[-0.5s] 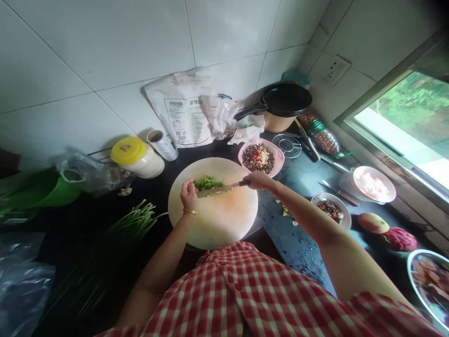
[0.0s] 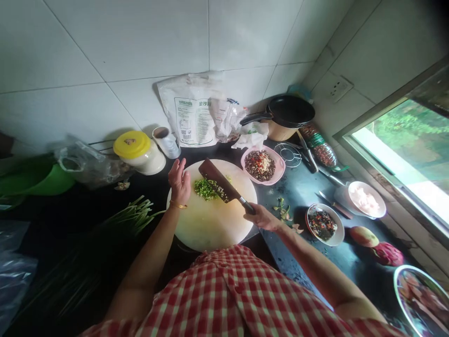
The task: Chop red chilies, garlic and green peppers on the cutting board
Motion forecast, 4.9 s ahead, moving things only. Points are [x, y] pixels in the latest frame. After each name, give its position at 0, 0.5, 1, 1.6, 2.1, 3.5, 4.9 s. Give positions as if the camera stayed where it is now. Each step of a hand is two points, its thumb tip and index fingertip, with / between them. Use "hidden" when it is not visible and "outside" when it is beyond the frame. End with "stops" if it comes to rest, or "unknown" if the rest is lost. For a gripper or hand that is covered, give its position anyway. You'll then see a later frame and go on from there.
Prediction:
cleaver with black handle: [222, 184] [206, 225] [206, 224] [222, 180] [229, 181] [225, 217] [225, 217]
pile of chopped green peppers: [206, 188] [206, 188] [206, 188] [206, 188] [206, 188] [221, 186] [212, 186]
garlic bulb: [123, 185] [123, 185] [123, 185] [123, 185] [123, 185] [123, 185] [203, 226]
left hand: [186, 173]/[186, 163] [156, 225]/[164, 214] [169, 235]/[175, 225] [204, 215]/[200, 200] [227, 201]/[227, 187] [214, 184]/[216, 176] [202, 241]/[199, 236]
right hand: [245, 216]/[247, 216] [241, 242]/[242, 238] [245, 243]/[245, 240] [236, 223]/[242, 220] [240, 227]/[244, 222] [270, 237]/[267, 233] [195, 239]/[199, 229]

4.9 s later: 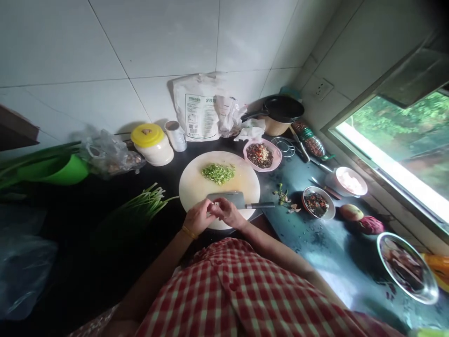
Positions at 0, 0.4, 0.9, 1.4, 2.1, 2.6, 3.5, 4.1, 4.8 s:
garlic bulb: [214, 206] [231, 213] [223, 214] [215, 208] [208, 211] [204, 210] [201, 205] [201, 207] [196, 210]
left hand: [217, 212]/[213, 209] [231, 217]/[233, 213] [220, 208]/[225, 212] [206, 202]/[204, 194] [211, 219]/[213, 216] [209, 222]/[202, 219] [198, 208]/[201, 202] [198, 207]/[198, 201] [204, 217]/[199, 207]
right hand: [213, 208]/[213, 203] [236, 214]/[236, 215] [240, 216]/[237, 217] [224, 211]/[222, 208] [213, 209]/[214, 221] [208, 215]/[206, 221] [204, 210]/[199, 205] [206, 210]/[204, 208] [203, 218]/[203, 215]

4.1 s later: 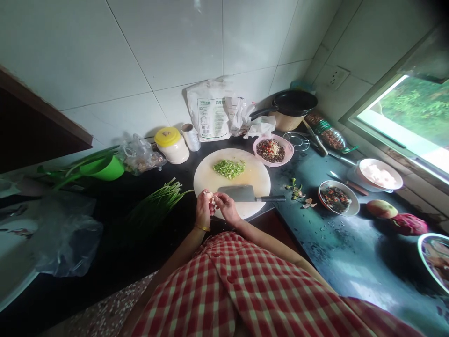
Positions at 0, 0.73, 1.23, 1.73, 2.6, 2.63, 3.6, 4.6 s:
garlic bulb: [212, 198] [207, 201] [201, 201] [207, 200] [205, 197] [205, 197] [207, 203] [209, 201]
left hand: [207, 195]/[208, 191] [214, 205]/[209, 197] [205, 205]/[204, 197] [207, 202]/[209, 194] [203, 196]/[209, 195] [202, 195]/[208, 195] [206, 201]/[211, 202] [210, 200]/[210, 204]
right hand: [215, 198]/[213, 197] [213, 205]/[213, 204] [219, 196]/[219, 195] [209, 197]/[209, 211] [205, 201]/[207, 208] [206, 200]/[207, 207] [209, 202]/[209, 206] unknown

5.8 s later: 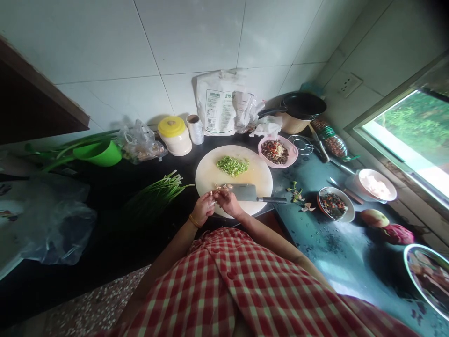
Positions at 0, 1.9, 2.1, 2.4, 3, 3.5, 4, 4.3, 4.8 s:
cleaver with black handle: [245, 193] [282, 196] [271, 197] [259, 203] [278, 198] [253, 204] [274, 192] [262, 198] [244, 202]
loose garlic cloves: [226, 186] [226, 186] [226, 186] [224, 189] [220, 190] [221, 188] [218, 190] [219, 189] [253, 185]
right hand: [216, 194]/[214, 198] [283, 232]/[290, 213] [275, 231]/[280, 213] [275, 234]/[266, 218] [280, 233]/[280, 218] [270, 235]/[262, 219] [278, 231]/[278, 213] [270, 232]/[268, 217] [263, 232]/[255, 216]

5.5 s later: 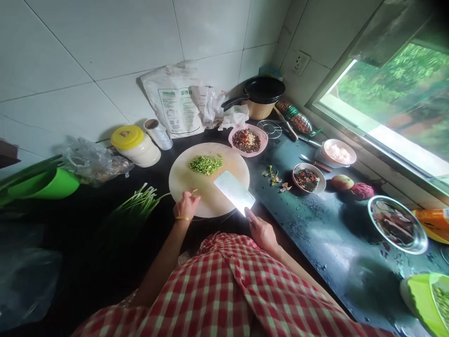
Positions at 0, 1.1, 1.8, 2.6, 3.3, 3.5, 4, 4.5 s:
cleaver with black handle: [236, 193] [244, 180] [217, 190] [222, 191] [221, 181] [238, 170] stops
left hand: [201, 196]/[194, 193] [218, 193]/[217, 188] [188, 204]/[186, 197] [192, 194]/[191, 190] [187, 202]/[188, 198] [191, 202]/[190, 198] [196, 193]/[195, 199] [207, 194]/[204, 196]
right hand: [252, 224]/[246, 209] [255, 213]/[253, 196] [239, 220]/[230, 207] [242, 221]/[235, 205] [242, 209]/[236, 194] [253, 196]/[250, 182] [244, 184]/[243, 178] [207, 196]/[207, 197]

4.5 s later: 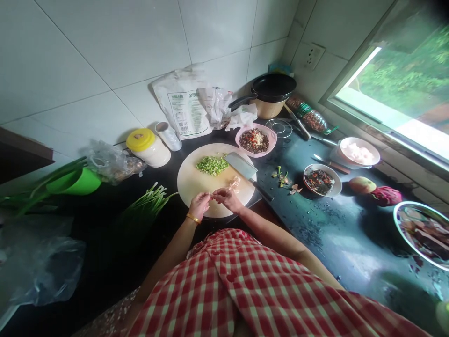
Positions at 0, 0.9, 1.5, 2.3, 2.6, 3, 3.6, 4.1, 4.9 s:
left hand: [212, 194]/[210, 196] [213, 197]/[211, 199] [214, 197]/[214, 199] [214, 196]/[212, 198] [211, 196]/[211, 200] [201, 193]/[200, 200] [231, 191]/[228, 188] [220, 198]/[219, 195] [204, 190]/[202, 196]
right hand: [212, 196]/[212, 197] [215, 197]/[216, 196] [217, 195]/[215, 198] [214, 195]/[213, 196] [218, 193]/[217, 195] [218, 196]/[213, 193] [237, 195]/[232, 194] [221, 193]/[219, 194] [232, 188]/[230, 185]

